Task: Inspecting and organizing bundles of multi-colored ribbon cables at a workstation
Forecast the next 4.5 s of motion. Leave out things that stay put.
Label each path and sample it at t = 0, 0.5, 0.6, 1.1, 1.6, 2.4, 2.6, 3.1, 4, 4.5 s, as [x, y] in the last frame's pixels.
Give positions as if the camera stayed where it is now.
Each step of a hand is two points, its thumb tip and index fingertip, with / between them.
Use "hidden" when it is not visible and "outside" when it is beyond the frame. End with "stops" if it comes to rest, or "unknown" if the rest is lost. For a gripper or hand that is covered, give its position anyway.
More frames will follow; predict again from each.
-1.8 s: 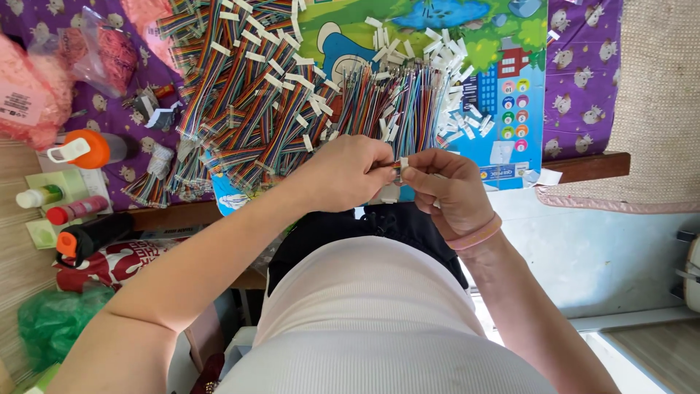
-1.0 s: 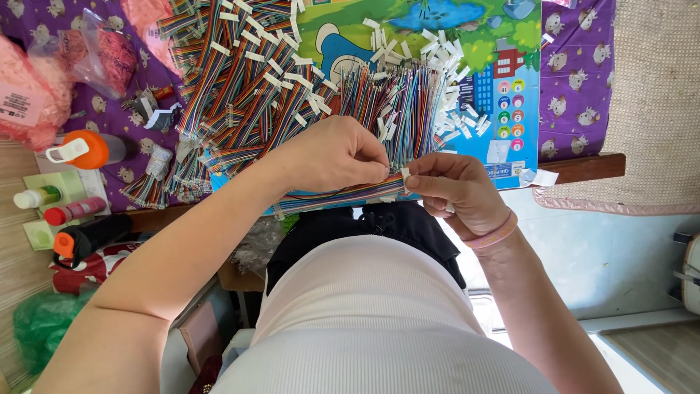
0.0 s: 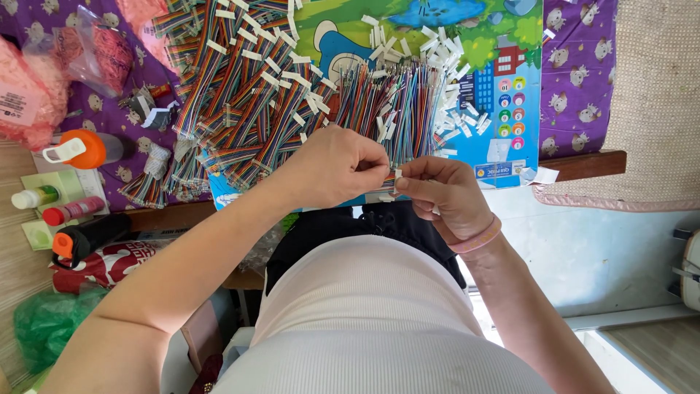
multi-colored ribbon cable: [366, 193] [316, 163] [307, 158] [268, 135] stops
multi-colored ribbon cable: hidden hidden hidden [412, 116] [361, 182] [357, 180] [359, 178] [362, 175] [364, 199] [349, 191]
left hand: [386, 166]/[381, 186] [317, 121]/[322, 94] [334, 125]/[340, 106] [427, 156]/[428, 162] [414, 127]/[412, 139] [396, 154]/[401, 158] [398, 153]/[403, 154] [407, 153]/[406, 160] [423, 196]/[421, 201] [409, 196]/[407, 199]
right hand: [396, 185]/[394, 176] [410, 177]/[424, 184] [414, 178]/[419, 181] [421, 189]/[418, 183] [434, 141]/[417, 148] [406, 136]/[401, 144] [410, 138]/[403, 142] [421, 152]/[411, 131] [416, 169]/[406, 161] [430, 183]/[415, 172]

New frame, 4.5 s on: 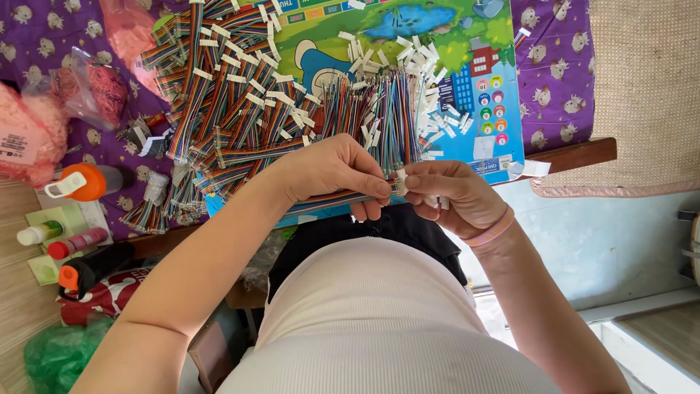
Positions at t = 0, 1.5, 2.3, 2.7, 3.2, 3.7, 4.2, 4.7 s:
small white plastic connector: [401, 181] [394, 186] [407, 191] [408, 190] [411, 191] [407, 190] [409, 189] [401, 185]
left hand: [390, 198]/[389, 202] [381, 201]/[381, 202] [388, 197]/[388, 199] [390, 198]/[390, 200] [389, 193]/[392, 193] [386, 178]/[389, 184] [387, 174]/[390, 183] [385, 199]/[385, 204]
right hand: [413, 184]/[398, 175] [399, 192]/[391, 179] [401, 180]/[392, 178] [402, 178]/[394, 178] [403, 179]/[394, 176] [404, 182]/[393, 174] [400, 171]/[396, 172] [404, 191]/[393, 168]

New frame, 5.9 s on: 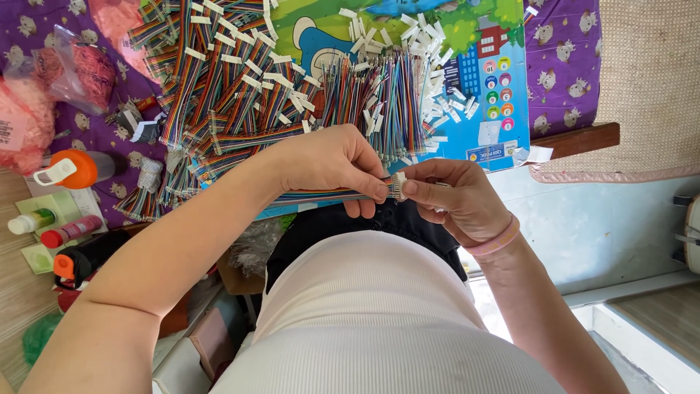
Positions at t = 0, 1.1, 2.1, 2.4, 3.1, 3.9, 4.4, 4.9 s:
multi-colored ribbon cable: [330, 196] [334, 203] [326, 201] [286, 153] [299, 156] stops
small white plastic connector: [401, 185] [400, 182] [389, 174] [314, 110] [317, 119] stops
multi-colored ribbon cable: hidden hidden hidden hidden hidden [402, 142] [427, 107] [404, 104]
left hand: [386, 197]/[390, 200] [389, 194]/[394, 201] [377, 184]/[380, 201] [301, 127]/[291, 100] [363, 178]/[356, 170] [392, 140]/[394, 138] [412, 160]/[419, 142] [392, 143]/[391, 148]
right hand: [403, 189]/[397, 178] [400, 186]/[399, 182] [391, 179]/[389, 174] [397, 155]/[407, 159] [361, 165]/[358, 182] [424, 181]/[409, 191] [438, 164]/[428, 177] [421, 137]/[430, 107]

